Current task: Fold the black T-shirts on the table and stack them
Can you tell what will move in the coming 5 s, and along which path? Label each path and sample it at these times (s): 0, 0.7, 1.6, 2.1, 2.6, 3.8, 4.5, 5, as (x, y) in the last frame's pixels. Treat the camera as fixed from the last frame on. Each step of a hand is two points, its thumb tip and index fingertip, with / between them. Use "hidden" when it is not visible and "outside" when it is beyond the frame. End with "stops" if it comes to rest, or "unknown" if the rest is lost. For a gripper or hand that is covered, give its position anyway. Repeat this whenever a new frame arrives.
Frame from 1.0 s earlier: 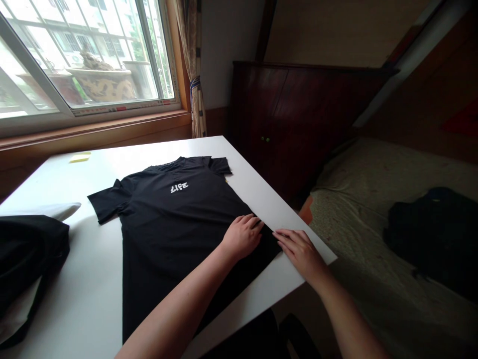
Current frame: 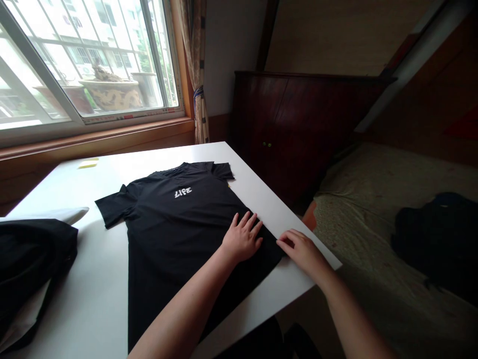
black T-shirt with white logo: (185, 230) (186, 232) (180, 238) (170, 245) (175, 244) (177, 244) (180, 242) (180, 241)
left hand: (264, 240)/(263, 223) (189, 307)/(199, 280) unknown
right hand: (280, 238)/(280, 243) (256, 217)/(246, 211) (252, 231)/(244, 223) (246, 230)/(242, 228) (240, 229)/(242, 230) (273, 280)/(273, 278) (284, 271)/(285, 274) (290, 271)/(288, 277)

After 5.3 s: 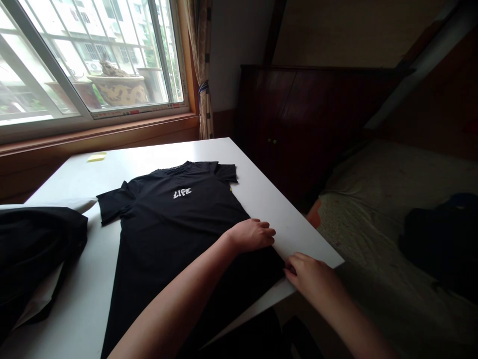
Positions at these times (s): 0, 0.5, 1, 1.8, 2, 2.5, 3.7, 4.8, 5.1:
left hand: (270, 242)/(263, 243) (269, 236)/(264, 236) (272, 232)/(268, 230) (276, 240)/(273, 238) (278, 247)/(274, 248) (278, 243)/(277, 241) (279, 245)/(280, 245) (276, 241)/(272, 237) (274, 237)/(269, 228)
right hand: (289, 268)/(288, 272) (292, 268)/(289, 270) (297, 265)/(294, 267) (295, 263)/(294, 265) (295, 263)/(294, 265) (295, 263)/(291, 259) (286, 252)/(283, 251) (293, 261)/(296, 276) (293, 263)/(300, 278)

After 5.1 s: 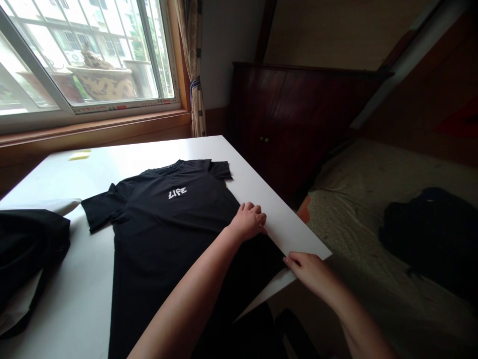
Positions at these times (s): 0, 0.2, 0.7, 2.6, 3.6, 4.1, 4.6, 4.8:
black T-shirt with white logo: (178, 232) (178, 232) (178, 232) (181, 234) (181, 235) (180, 236) (169, 245) (170, 245)
right hand: (285, 257)/(292, 272) (285, 258)/(295, 270) (280, 253)/(271, 252) (258, 227)/(250, 223) (258, 221)/(258, 224) (261, 236)/(262, 239) (242, 223)/(236, 223) (223, 215)/(215, 211)

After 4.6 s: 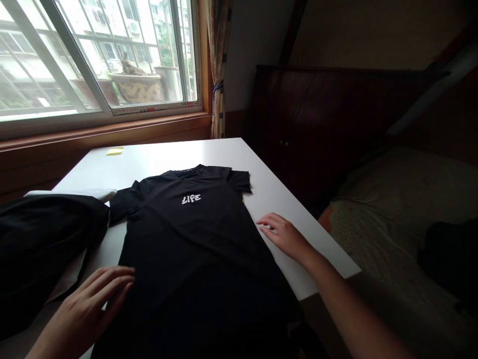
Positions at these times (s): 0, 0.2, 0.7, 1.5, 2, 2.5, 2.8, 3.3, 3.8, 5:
black T-shirt with white logo: (191, 240) (191, 241) (187, 223) (185, 216) stops
right hand: (263, 227)/(256, 226) (243, 217)/(235, 212) (230, 200)/(224, 196) (246, 222)/(248, 222) (252, 224)/(252, 226) (251, 222)/(254, 220) (251, 222)/(254, 219) (251, 222)/(255, 219) (258, 236)/(262, 238) (270, 263)/(272, 262)

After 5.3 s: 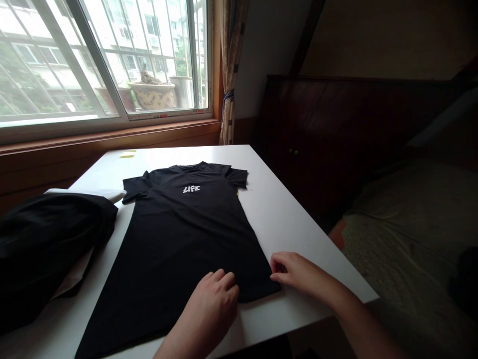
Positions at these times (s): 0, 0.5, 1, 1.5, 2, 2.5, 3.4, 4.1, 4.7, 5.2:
left hand: (232, 296)/(233, 306) (229, 295)/(233, 305) (228, 293)/(234, 304) (229, 290)/(237, 298) (247, 278)/(247, 287) (268, 255)/(262, 257) (274, 246)/(269, 247) (274, 249)/(269, 247) (267, 271)/(276, 262) (265, 267)/(271, 257)
right hand: (275, 278)/(277, 278) (275, 278)/(277, 277) (273, 281)/(276, 279) (281, 286)/(271, 284) (290, 284)/(280, 282) (285, 283)/(278, 291) (286, 281)/(281, 281) (289, 277)/(285, 281) (290, 278)/(287, 281) (291, 285)/(285, 279)

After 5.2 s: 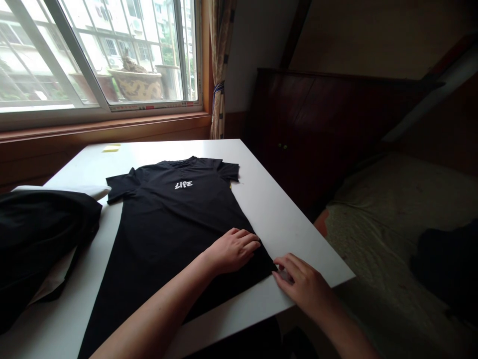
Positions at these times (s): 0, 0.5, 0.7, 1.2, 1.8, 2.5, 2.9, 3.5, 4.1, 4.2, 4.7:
left hand: (256, 256)/(262, 247) (255, 256)/(264, 249) (255, 257)/(264, 249) (256, 261)/(266, 251) (258, 289)/(254, 273) (261, 281)/(255, 273) (262, 271)/(257, 271) (262, 248)/(259, 250) (266, 242)/(260, 243) (268, 241)/(260, 242) (265, 235)/(264, 236)
right hand: (280, 271)/(274, 266) (281, 268)/(277, 272) (283, 268)/(281, 274) (284, 271)/(280, 273) (276, 265)/(275, 270) (279, 265)/(277, 271) (276, 269)/(273, 265) (287, 267)/(284, 273) stops

